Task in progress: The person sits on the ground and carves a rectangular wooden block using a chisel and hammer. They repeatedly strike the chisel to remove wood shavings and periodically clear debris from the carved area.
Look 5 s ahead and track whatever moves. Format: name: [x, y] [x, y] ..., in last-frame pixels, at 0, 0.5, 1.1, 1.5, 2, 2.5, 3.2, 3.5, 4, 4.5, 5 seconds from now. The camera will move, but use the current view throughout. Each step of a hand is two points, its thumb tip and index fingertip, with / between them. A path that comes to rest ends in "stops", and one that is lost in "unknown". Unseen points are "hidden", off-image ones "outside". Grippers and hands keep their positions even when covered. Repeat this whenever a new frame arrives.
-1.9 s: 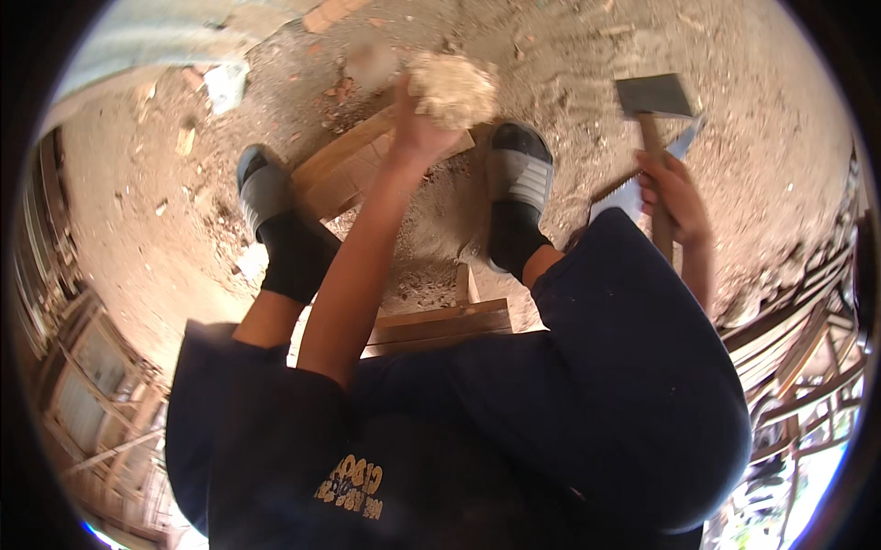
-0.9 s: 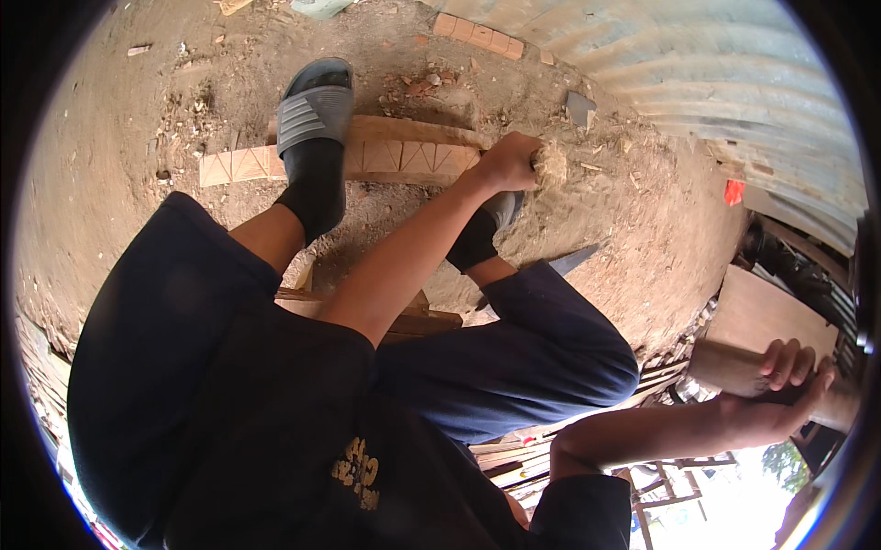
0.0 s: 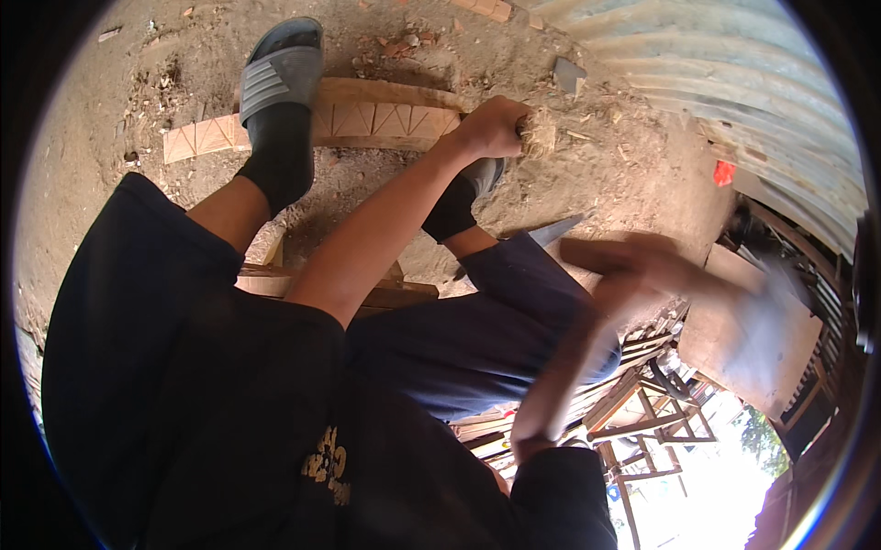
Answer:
hatchet with wooden handle: [695, 282] [817, 414] [732, 324] [603, 229] [793, 424] [639, 258] [615, 228] [802, 412] [670, 252] [569, 230] [806, 421]
left hand: [522, 139]/[531, 124] [520, 138]/[520, 124] [521, 139]/[523, 127] [517, 137]/[519, 125] [513, 136]/[516, 124] [511, 140]/[512, 127] [513, 145]/[517, 132] [509, 142]/[513, 128] [513, 134]/[514, 124] stops
right hand: [652, 254]/[637, 261] [810, 372]/[794, 374] [705, 320]/[693, 310] [565, 243]/[555, 245] [811, 379]/[798, 372] [602, 268]/[600, 280] [574, 263]/[570, 260] [817, 392]/[803, 380] [633, 256]/[622, 269] [578, 247]/[576, 260] [792, 394]/[788, 358]

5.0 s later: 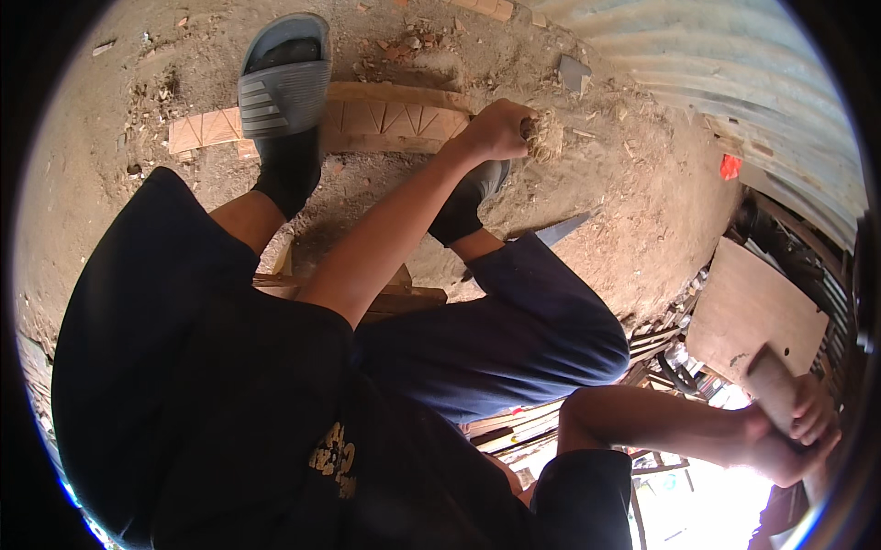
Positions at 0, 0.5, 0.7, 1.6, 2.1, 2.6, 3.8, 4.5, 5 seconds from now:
hatchet with wooden handle: [801, 440] [644, 259] [724, 264] [544, 200] [543, 200] [541, 201] [544, 201] [720, 282] [678, 253]
chisel with frayed handle end: [531, 131] [529, 163] [506, 112] [487, 52] [538, 96] [522, 104] [501, 98] [512, 127] [533, 139]
left hand: [523, 141]/[533, 127] [534, 174]/[536, 160] [535, 128]/[533, 121] [509, 49]/[495, 51] [552, 94]/[535, 102] [536, 113]/[514, 117] [513, 113]/[501, 122] [524, 147]/[531, 144] [542, 153]/[543, 144]
right hand: [790, 412]/[789, 378] [597, 298]/[599, 312] [695, 287]/[693, 302] [535, 197]/[534, 209] [529, 198]/[528, 209] [528, 198]/[527, 209] [533, 194]/[532, 205] [701, 272]/[697, 275] [645, 270]/[622, 279]

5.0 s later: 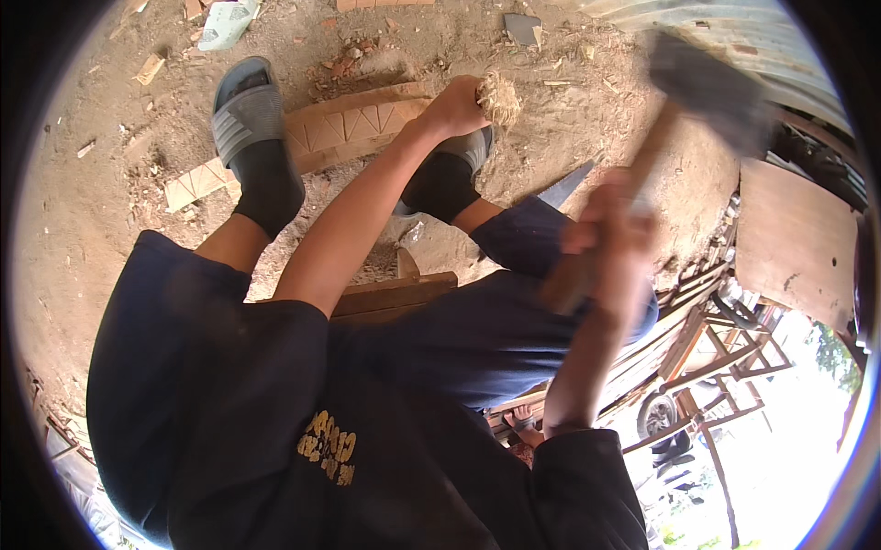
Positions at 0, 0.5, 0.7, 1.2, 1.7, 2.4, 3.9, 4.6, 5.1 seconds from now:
hatchet with wooden handle: [651, 151] [535, 168] [700, 170] [574, 182] hidden hidden [851, 302] [567, 194] [574, 198]
chisel with frayed handle end: [486, 100] [491, 103] [493, 100] [508, 101] [494, 99] [483, 103] [489, 100] [427, 66] [442, 35]
left hand: [500, 110]/[499, 102] [500, 113]/[497, 104] [498, 114]/[494, 105] [495, 114]/[493, 107] [495, 112]/[491, 106] [490, 115]/[484, 109] [488, 115]/[482, 107] [444, 71]/[436, 78] [467, 26]/[450, 34]
right hand: [619, 181]/[602, 202] [563, 193]/[564, 199] [670, 189]/[655, 199] [566, 197]/[565, 199] unknown

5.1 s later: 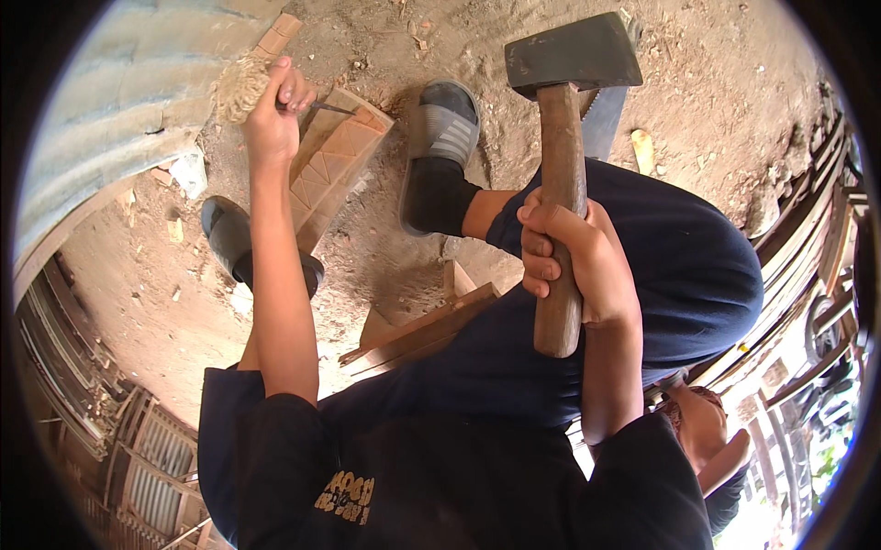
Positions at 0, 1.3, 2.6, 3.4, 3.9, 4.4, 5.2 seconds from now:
hatchet with wooden handle: [562, 158] [543, 158] hidden hidden hidden [318, 123] hidden
chisel with frayed handle end: [273, 94] [303, 104] [367, 101] [380, 85] [366, 79] [348, 86] [383, 65]
left hand: [284, 59]/[279, 83] [327, 78]/[315, 114] [403, 91]/[400, 84] [404, 78]/[399, 69] [386, 74]/[383, 62] [375, 81]/[370, 73] [398, 67]/[395, 60]

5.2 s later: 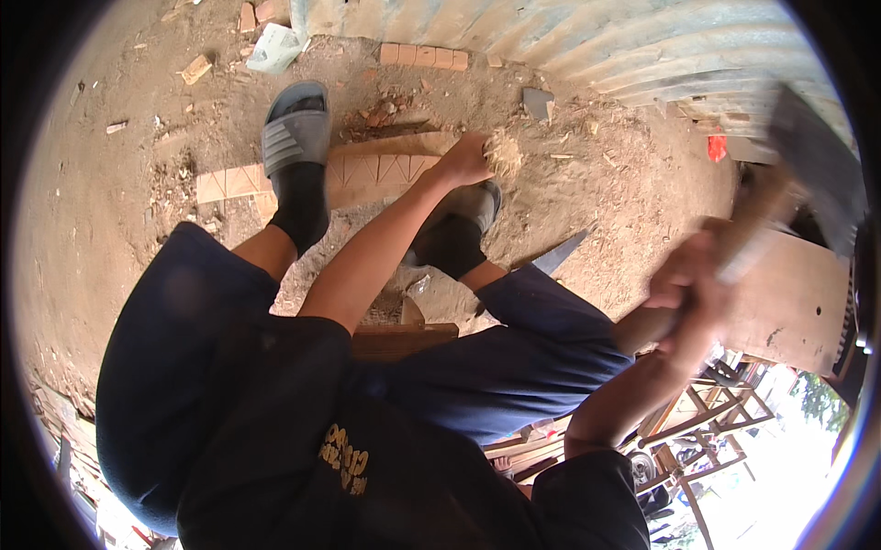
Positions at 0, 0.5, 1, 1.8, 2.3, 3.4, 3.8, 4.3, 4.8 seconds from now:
hatchet with wooden handle: [750, 220] [575, 223] [673, 245] [537, 266] [514, 255] [624, 286] [639, 340] [643, 348] [647, 333]
chisel with frayed handle end: [493, 154] [488, 157] [485, 155] [448, 144] [470, 118] [398, 138] [358, 148] [343, 139] [361, 154]
curved wooden block with zigzag cuts: [340, 173] [340, 173] [340, 173] [340, 173] [340, 173] [340, 173] [340, 170] [321, 186] [329, 188]
left hand: [502, 164]/[500, 157] [493, 165]/[488, 157] [497, 167]/[493, 161] [471, 152]/[465, 154] [493, 109]/[481, 116] [405, 159]/[396, 133] [376, 178]/[359, 143] [364, 169]/[342, 146] [368, 183]/[365, 160]
right hand: [688, 232]/[677, 234] [533, 253]/[536, 266] [589, 232]/[584, 245] [514, 277]/[513, 283] [496, 266]/[496, 270] [609, 292]/[602, 291] [629, 338]/[623, 335] [631, 346]/[624, 342] [632, 334]/[625, 338]

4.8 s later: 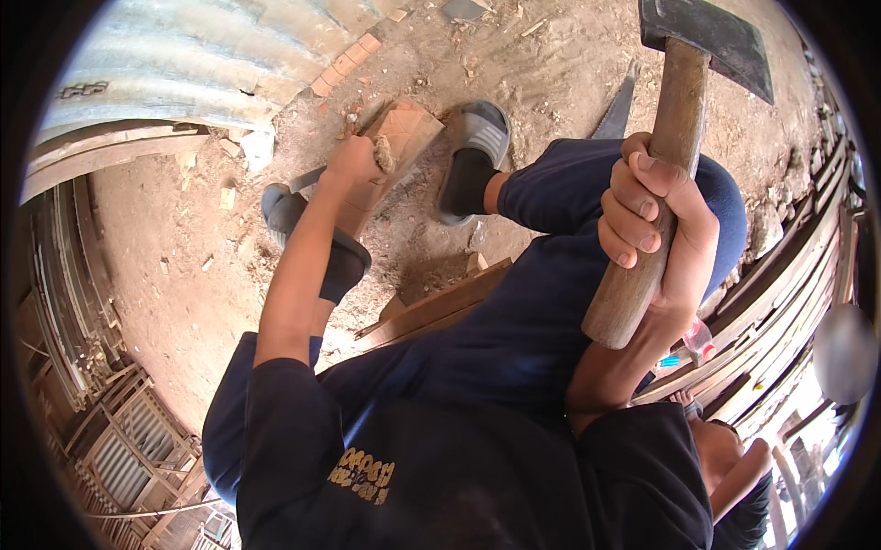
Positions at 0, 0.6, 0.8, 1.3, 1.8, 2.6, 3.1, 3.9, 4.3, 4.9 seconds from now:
hatchet with wooden handle: [676, 131] [672, 141] [692, 163] [781, 168] [748, 159] [738, 159] [734, 158] [725, 169] [559, 143] hidden
chisel with frayed handle end: [358, 161] [363, 146] [363, 149] [369, 108] [380, 123] [440, 71] [450, 84] [451, 113] [452, 118] [477, 113]
curved wooden block with zigzag cuts: [361, 199] [361, 186] [362, 185] [370, 167] [382, 176] [368, 198] stops
left hand: [380, 176]/[368, 162] [378, 167]/[368, 150] [378, 165]/[370, 145] [399, 112]/[369, 129] [401, 136]/[378, 136] [465, 59]/[457, 67] [477, 81]/[463, 80] [477, 103]/[464, 117] [475, 117]/[475, 110] [500, 109]/[495, 101]
right hand: [644, 148]/[643, 161] [646, 154]/[641, 170] [664, 174]/[659, 185] [766, 243]/[747, 233] [715, 190]/[712, 193] [713, 189]/[712, 198] [712, 189]/[713, 199] [698, 174]/[691, 186] [526, 180]/[534, 180] unknown

